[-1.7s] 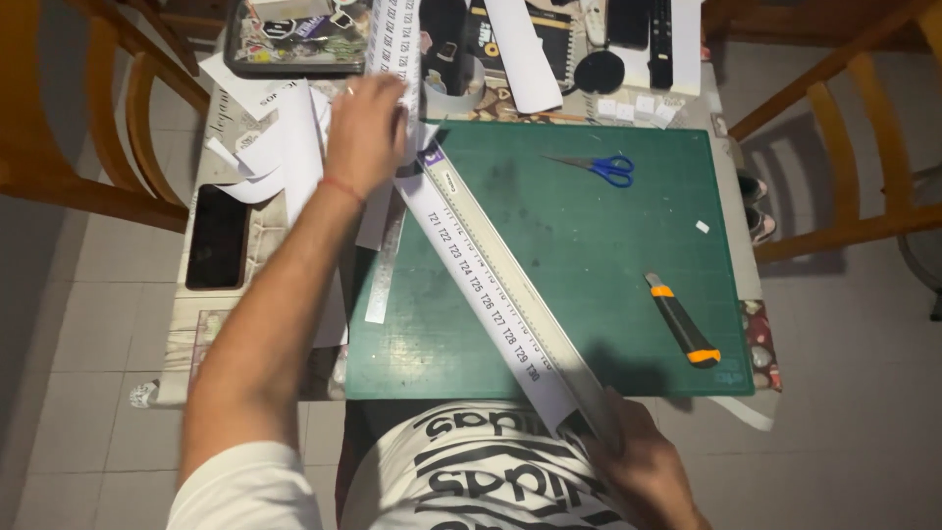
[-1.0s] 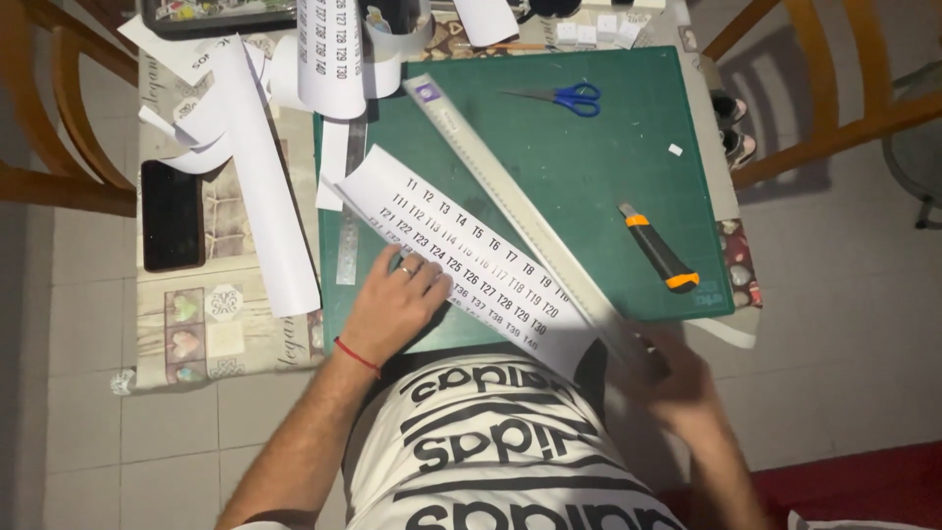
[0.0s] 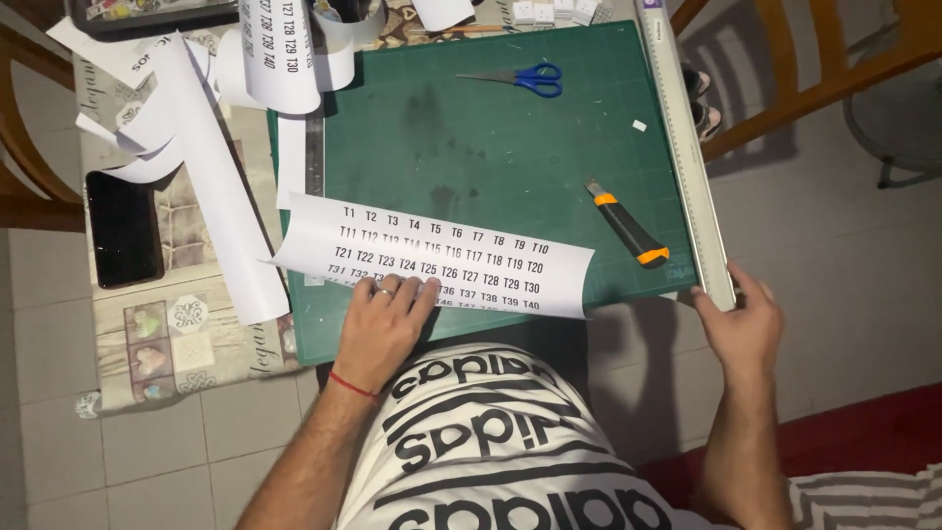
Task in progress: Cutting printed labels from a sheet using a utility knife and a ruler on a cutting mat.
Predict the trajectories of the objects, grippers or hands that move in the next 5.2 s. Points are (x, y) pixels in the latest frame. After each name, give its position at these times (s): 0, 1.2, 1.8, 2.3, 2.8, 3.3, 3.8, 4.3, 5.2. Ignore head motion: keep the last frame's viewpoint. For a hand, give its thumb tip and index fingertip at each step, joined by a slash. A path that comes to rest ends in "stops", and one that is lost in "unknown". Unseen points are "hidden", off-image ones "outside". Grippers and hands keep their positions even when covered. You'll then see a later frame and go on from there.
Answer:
printed label sheet: (434, 258) (463, 239) (476, 192) (477, 201) (467, 201) (462, 202) (464, 202) (461, 200) (460, 208)
steel ruler: (315, 180) (315, 180) (355, 248) (425, 361) (607, 183) (573, 153) (577, 151) (580, 151) (508, 201)
left hand: (417, 300)/(430, 278) (369, 288)/(340, 265) (398, 367)/(406, 338) (463, 468)/(472, 465) (500, 235)/(482, 210) (487, 229)/(480, 166) (493, 253)/(475, 168) (471, 280)/(435, 172) (478, 216)/(438, 172)
right hand: (699, 294)/(731, 262) (565, 299)/(552, 275) (552, 281)/(542, 263) (543, 317)/(549, 292) (588, 270)/(578, 264) (590, 238)/(582, 233) (594, 240)/(583, 232) (591, 237)/(588, 233) (556, 285)/(564, 255)

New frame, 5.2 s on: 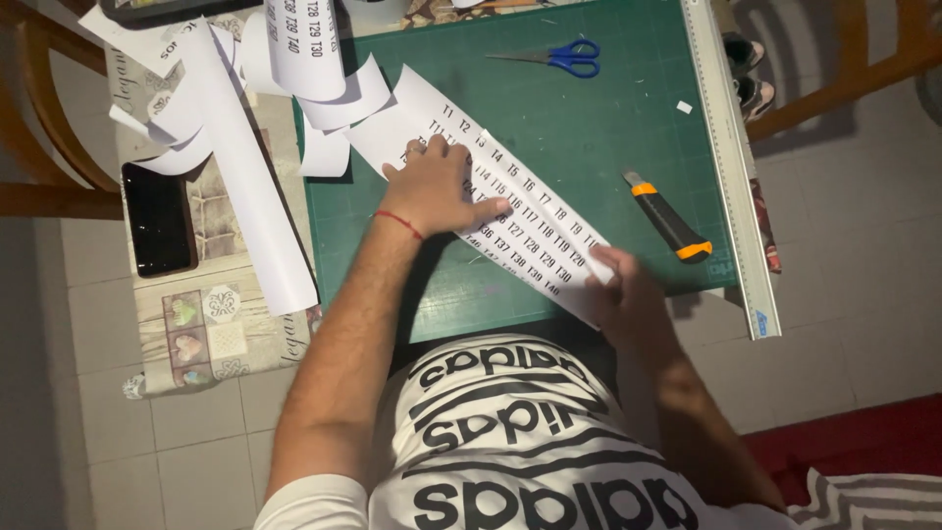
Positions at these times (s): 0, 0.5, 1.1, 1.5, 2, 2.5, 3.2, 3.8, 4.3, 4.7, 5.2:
printed label sheet: (489, 197) (486, 207) (468, 214) (451, 203) (453, 204) (457, 200) stops
steel ruler: (540, 194) (572, 188) (498, 185) (487, 191) stops
left hand: (508, 207)/(466, 160) (516, 214)/(466, 134) (484, 228)/(449, 133) (470, 215)/(447, 109) (495, 199)/(449, 102) stops
right hand: (588, 279)/(597, 247) (609, 270)/(618, 240) (531, 267)/(532, 224) (518, 280)/(517, 245) (526, 287)/(522, 260) (527, 285)/(523, 259) (527, 285)/(524, 259) (534, 301)/(540, 291) (533, 305)/(546, 299) stops

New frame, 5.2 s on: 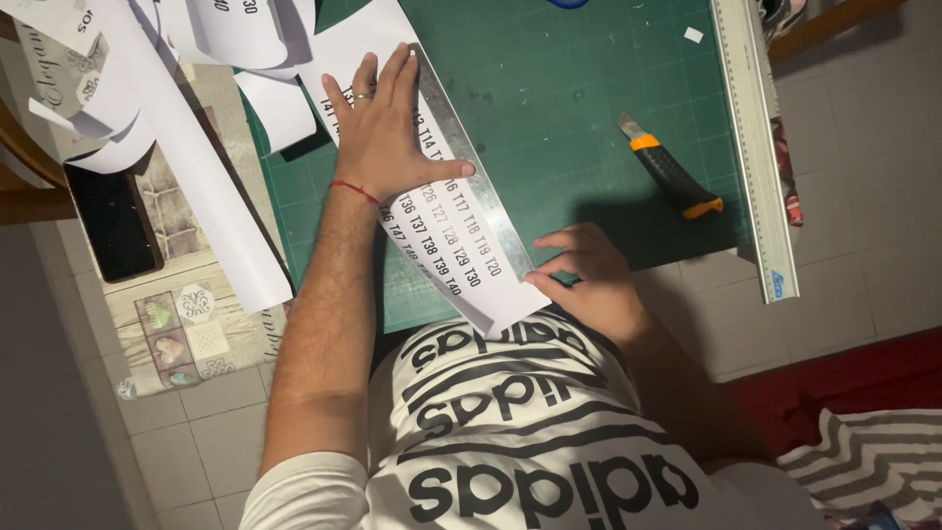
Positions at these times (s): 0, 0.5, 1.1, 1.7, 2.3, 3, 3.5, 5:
orange and black utility knife: (670, 168) (670, 168) (654, 163) (488, 96) (466, 79) (455, 75) (454, 91) (512, 193)
left hand: (477, 175)/(412, 54) (479, 180)/(415, 66) (481, 199)/(413, 69) (484, 212)/(419, 75) (486, 204)/(420, 77) (485, 206)/(421, 74) stops
right hand: (527, 276)/(541, 274) (527, 277)/(536, 281) (623, 192)/(664, 154) (481, 103)/(486, 60) (461, 98)/(452, 54) (455, 91)/(433, 59) (456, 109)/(432, 75) (514, 213)/(507, 167)

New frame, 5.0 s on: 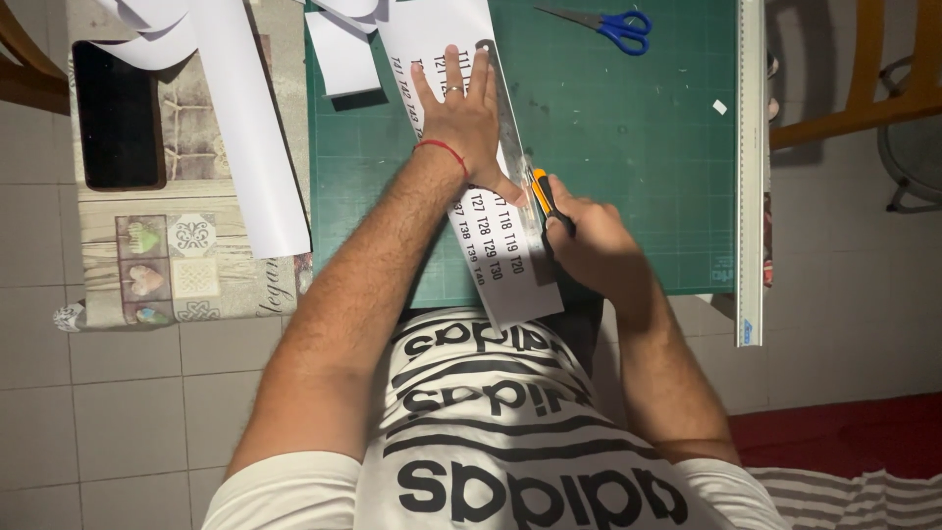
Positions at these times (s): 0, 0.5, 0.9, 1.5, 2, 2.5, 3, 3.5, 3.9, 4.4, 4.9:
steel ruler: (514, 159) (513, 158) (514, 157) (514, 159) (516, 160) (516, 159) (516, 157) (515, 159) (517, 163) (522, 184) (522, 184)
orange and black utility knife: (549, 205) (557, 236) (565, 263) (571, 295) (592, 280) (529, 88) (526, 80) (518, 86) (553, 50) (549, 50) (545, 62)
left hand: (524, 214)/(491, 68) (524, 215)/(491, 70) (522, 214)/(491, 69) (520, 215)/(491, 72) (521, 215)/(491, 73) (521, 213)/(493, 69) (524, 212)/(493, 70) (523, 212)/(493, 69) (548, 171)/(486, 78) (534, 143)/(509, 74) (535, 142)/(522, 74)
right hand: (558, 221)/(553, 179) (565, 256)/(560, 212) (568, 283)/(572, 235) (574, 317)/(577, 268) (590, 301)/(593, 252) (533, 110)/(534, 60) (528, 99)/(529, 55) (533, 106)/(517, 89) (562, 82)/(558, 30) (554, 69)/(551, 27) (560, 77)/(549, 42)

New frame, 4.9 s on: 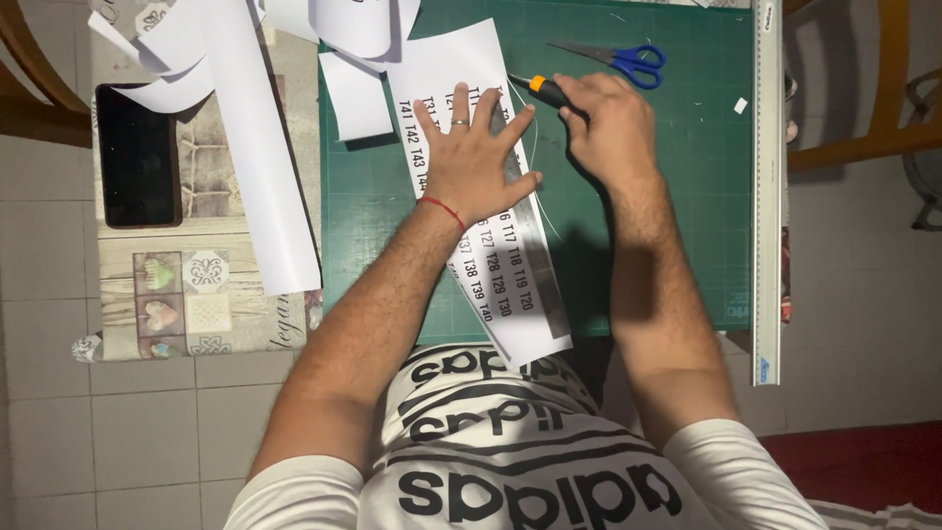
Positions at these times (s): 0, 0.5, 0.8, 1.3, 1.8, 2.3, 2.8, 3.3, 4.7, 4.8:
orange and black utility knife: (553, 94) (550, 91) (552, 87) (571, 83) (549, 105) (545, 110) (577, 120) (569, 115) (571, 119) (591, 112)
thin paper sliver: (534, 150) (534, 150) (534, 150) (534, 150) (530, 160) (539, 154) (558, 158) (558, 154) stops
left hand: (542, 175)/(530, 108) (542, 176)/(530, 107) (542, 176)/(530, 107) (542, 177)/(535, 114) (542, 179)/(504, 100) (544, 184)/(500, 106) (545, 207)/(503, 100) (545, 204)/(503, 103) (546, 199)/(504, 99) (549, 189)/(512, 95)
right hand: (568, 109)/(557, 75) (569, 106)/(552, 74) (576, 101)/(553, 77) (569, 106)/(569, 77) (527, 148)/(545, 123) (525, 146)/(548, 130) (547, 160)/(573, 132) (552, 138)/(576, 132) (553, 138)/(573, 130) (556, 133)/(567, 118)

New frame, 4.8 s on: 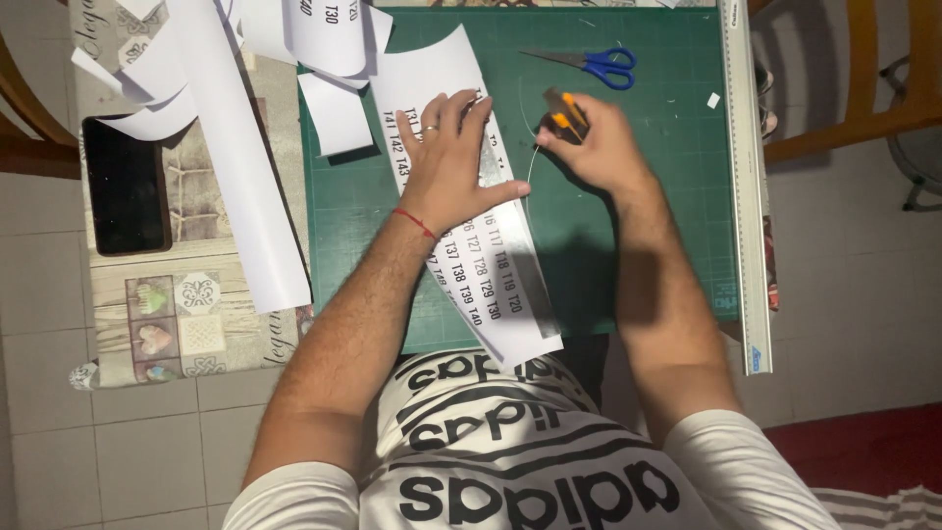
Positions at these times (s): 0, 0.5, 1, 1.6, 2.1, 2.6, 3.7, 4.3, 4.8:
orange and black utility knife: (567, 116) (569, 121) (562, 107) (584, 104) stops
thin paper sliver: (533, 153) (519, 147) (511, 137) (512, 139) (510, 138) (508, 136) (504, 138) (511, 154) (509, 168)
left hand: (531, 192)/(489, 104) (514, 156)/(526, 140) (505, 142)/(509, 141) (505, 144)/(506, 143) (504, 141)/(506, 140) (507, 154)/(502, 153) (504, 147)/(502, 148) (514, 158)/(513, 149) (522, 171)/(518, 171)
right hand: (535, 138)/(545, 123) (518, 148)/(542, 137) (551, 127)/(567, 102) (517, 139)/(515, 139) (514, 152)/(514, 149) (510, 142)/(506, 132) (507, 145)/(502, 140) (510, 164)/(511, 154) (510, 182)/(510, 170)

